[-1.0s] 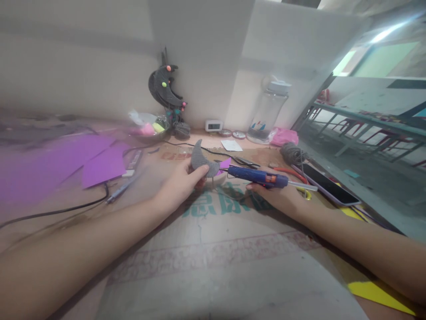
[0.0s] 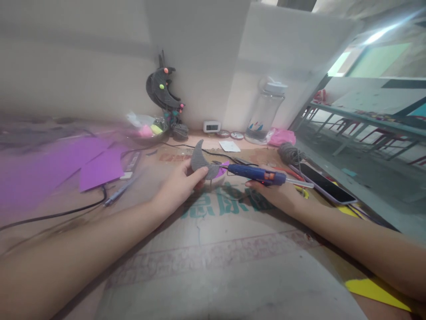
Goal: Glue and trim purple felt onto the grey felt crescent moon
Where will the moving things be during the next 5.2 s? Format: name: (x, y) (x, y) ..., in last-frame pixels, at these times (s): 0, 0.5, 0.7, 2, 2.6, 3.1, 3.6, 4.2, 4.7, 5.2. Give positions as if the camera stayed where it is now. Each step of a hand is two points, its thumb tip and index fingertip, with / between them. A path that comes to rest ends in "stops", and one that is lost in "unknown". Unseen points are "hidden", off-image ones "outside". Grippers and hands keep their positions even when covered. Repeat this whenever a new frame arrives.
grey and purple crescent moon: (204, 164) (205, 166) (206, 167) (203, 167) (214, 176) (212, 173) (211, 170) (211, 171) (211, 171) (208, 170)
blue hot glue gun: (258, 174) (276, 139) (269, 136) (245, 139) stops
left hand: (209, 169)/(204, 174) (209, 170)/(205, 176) (209, 169)/(204, 175) (208, 167)/(201, 159) (218, 186)/(213, 174) (218, 181)/(210, 176) (218, 180)/(211, 174) (208, 170)/(208, 165) (210, 172)/(211, 168) (203, 166)/(208, 165)
right hand: (248, 180)/(253, 183) (266, 143)/(262, 160) (257, 142)/(257, 145) (210, 198)/(211, 200) (226, 182)/(224, 188) (233, 165)/(231, 171) (233, 168)/(228, 171) (227, 174)/(228, 178) (228, 169)/(226, 171) (224, 182)/(222, 182)

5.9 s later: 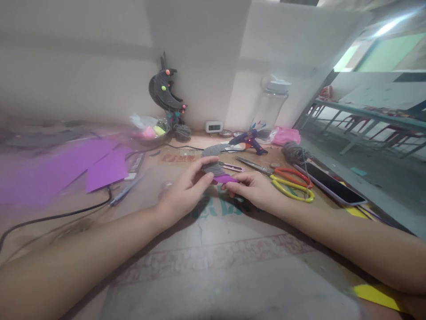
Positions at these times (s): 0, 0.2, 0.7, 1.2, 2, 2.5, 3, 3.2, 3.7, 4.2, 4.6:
grey and purple crescent moon: (212, 166) (212, 166) (211, 167) (212, 169) (214, 167) (214, 168) (213, 167) (220, 159) (215, 168) stops
right hand: (223, 185)/(228, 195) (223, 187)/(226, 196) (221, 191)/(226, 200) (231, 176)/(227, 168) (225, 185)/(224, 190) (225, 186)/(224, 191) (227, 183)/(225, 186) (230, 176)/(229, 179) (227, 184)/(224, 187) (229, 177)/(229, 183) (229, 177)/(229, 182)

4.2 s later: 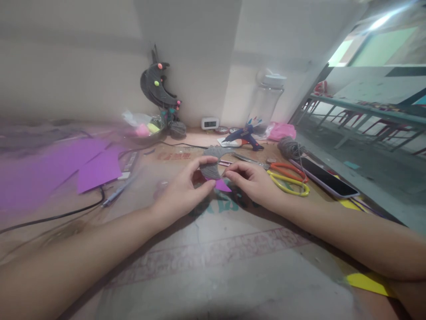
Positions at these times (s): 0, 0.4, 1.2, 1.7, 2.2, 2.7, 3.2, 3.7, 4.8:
left hand: (215, 181)/(215, 161) (214, 180)/(214, 161) (213, 176)/(211, 157) (211, 174)/(212, 160) (207, 166)/(209, 159) (197, 157)/(200, 171) (206, 164)/(203, 172) (205, 167)/(208, 169) (202, 173)/(200, 168)
right hand: (225, 173)/(225, 179) (225, 173)/(225, 178) (223, 177)/(225, 183) (220, 186)/(221, 193) (221, 186)/(225, 195) (224, 171)/(231, 183) (228, 170)/(233, 181) (232, 175)/(231, 183) (233, 165)/(231, 169)

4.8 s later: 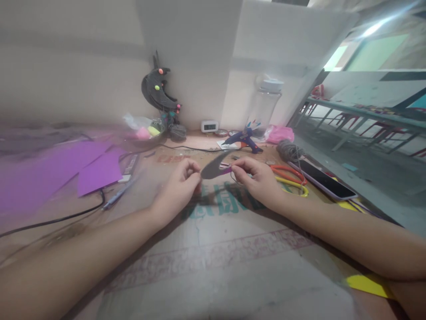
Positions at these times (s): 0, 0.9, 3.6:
left hand: (203, 175)/(200, 171) (208, 169)/(208, 172) (208, 169)/(206, 181)
right hand: (233, 168)/(231, 172) (230, 177)/(226, 175) (256, 147)/(255, 142)

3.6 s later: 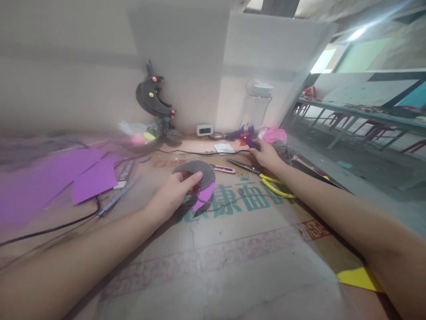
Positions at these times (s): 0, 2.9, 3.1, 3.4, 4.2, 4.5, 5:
grey and purple crescent moon: (202, 171) (203, 185) (204, 185) (205, 186) (201, 167) stops
blue hot glue gun: (242, 137) (231, 177) (231, 176) (230, 179) (261, 149) (251, 185) (243, 191)
left hand: (202, 172)/(200, 185) (207, 180)/(201, 189) (207, 179)/(202, 188) (210, 181)/(202, 190) (201, 170)/(197, 184) stops
right hand: (250, 149)/(249, 144) (219, 184)/(215, 177) (219, 184)/(215, 179) (218, 186)/(215, 180) (241, 161)/(240, 164) (236, 196)/(242, 193) (230, 203)/(238, 199)

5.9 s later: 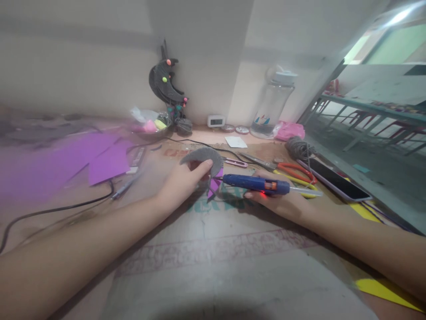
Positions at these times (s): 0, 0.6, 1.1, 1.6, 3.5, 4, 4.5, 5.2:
blue hot glue gun: (259, 184) (260, 182) (261, 179) (262, 177) (251, 131) stops
right hand: (243, 193)/(254, 193) (245, 189)/(257, 190) (247, 187)/(258, 188) (247, 185)/(256, 185) (247, 137)/(252, 137) (246, 153)/(248, 157) (227, 190)/(224, 187) (232, 176)/(232, 178)

